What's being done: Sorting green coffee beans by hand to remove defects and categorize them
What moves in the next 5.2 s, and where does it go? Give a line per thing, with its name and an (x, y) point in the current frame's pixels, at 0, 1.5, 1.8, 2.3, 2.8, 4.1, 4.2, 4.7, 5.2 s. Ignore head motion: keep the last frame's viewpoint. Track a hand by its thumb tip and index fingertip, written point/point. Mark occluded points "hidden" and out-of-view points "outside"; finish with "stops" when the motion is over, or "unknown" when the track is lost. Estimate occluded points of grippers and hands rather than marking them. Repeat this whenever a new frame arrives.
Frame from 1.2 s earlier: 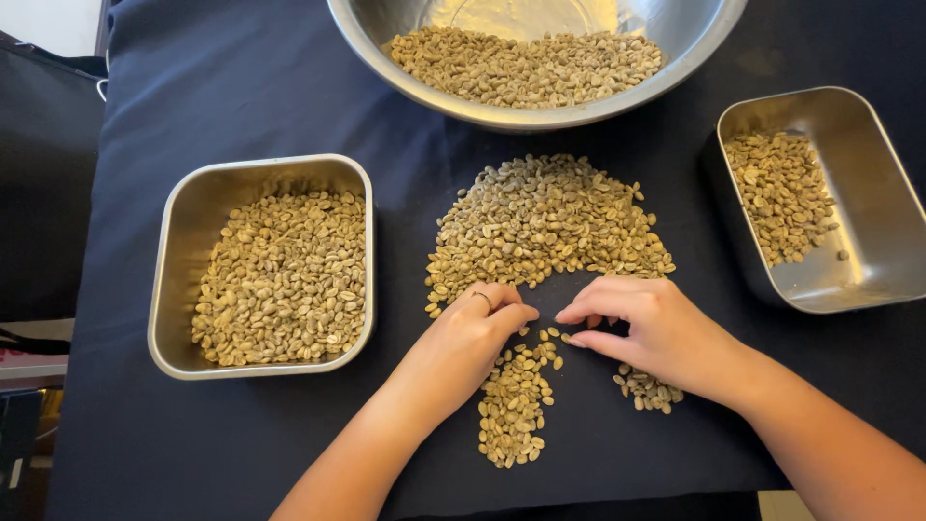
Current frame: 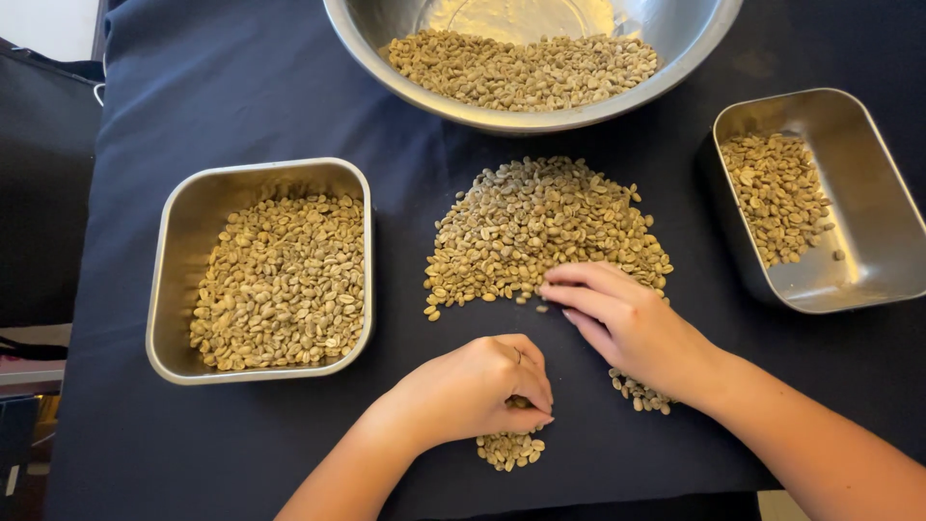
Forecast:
green coffee bean: hidden (555, 322) (564, 318) (581, 316) hidden hidden hidden hidden hidden
left hand: (546, 421)/(543, 418) (512, 311)/(506, 318) (527, 319)/(530, 321) (507, 315)/(540, 308) (502, 310)/(520, 310) (517, 319)/(532, 323) (507, 313)/(525, 314) (510, 312)/(528, 311) (525, 338)/(565, 334)
right hand: (566, 314)/(544, 296) (561, 311)/(556, 313) (576, 319)/(564, 315) (587, 320)/(579, 310) (547, 332)/(546, 325) (567, 335)/(566, 329) (558, 338)/(558, 329) (606, 379)/(619, 379) (586, 349)/(589, 343)

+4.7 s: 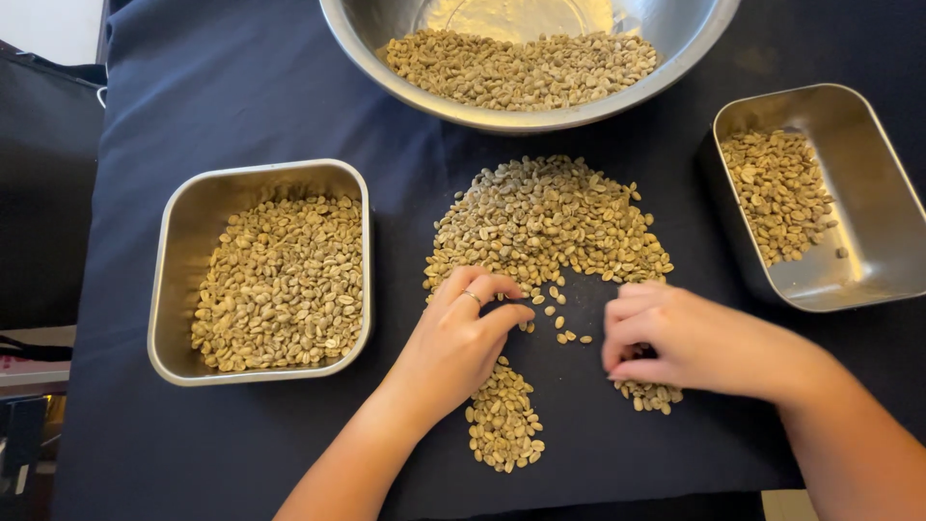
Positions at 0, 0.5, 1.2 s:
green coffee bean: (586, 339) (587, 347) (592, 370)
left hand: (509, 314)/(527, 313) (525, 339)/(564, 335) (550, 362)/(528, 333)
right hand: (607, 380)/(619, 380) (586, 351)/(589, 344) (569, 359)/(571, 348)

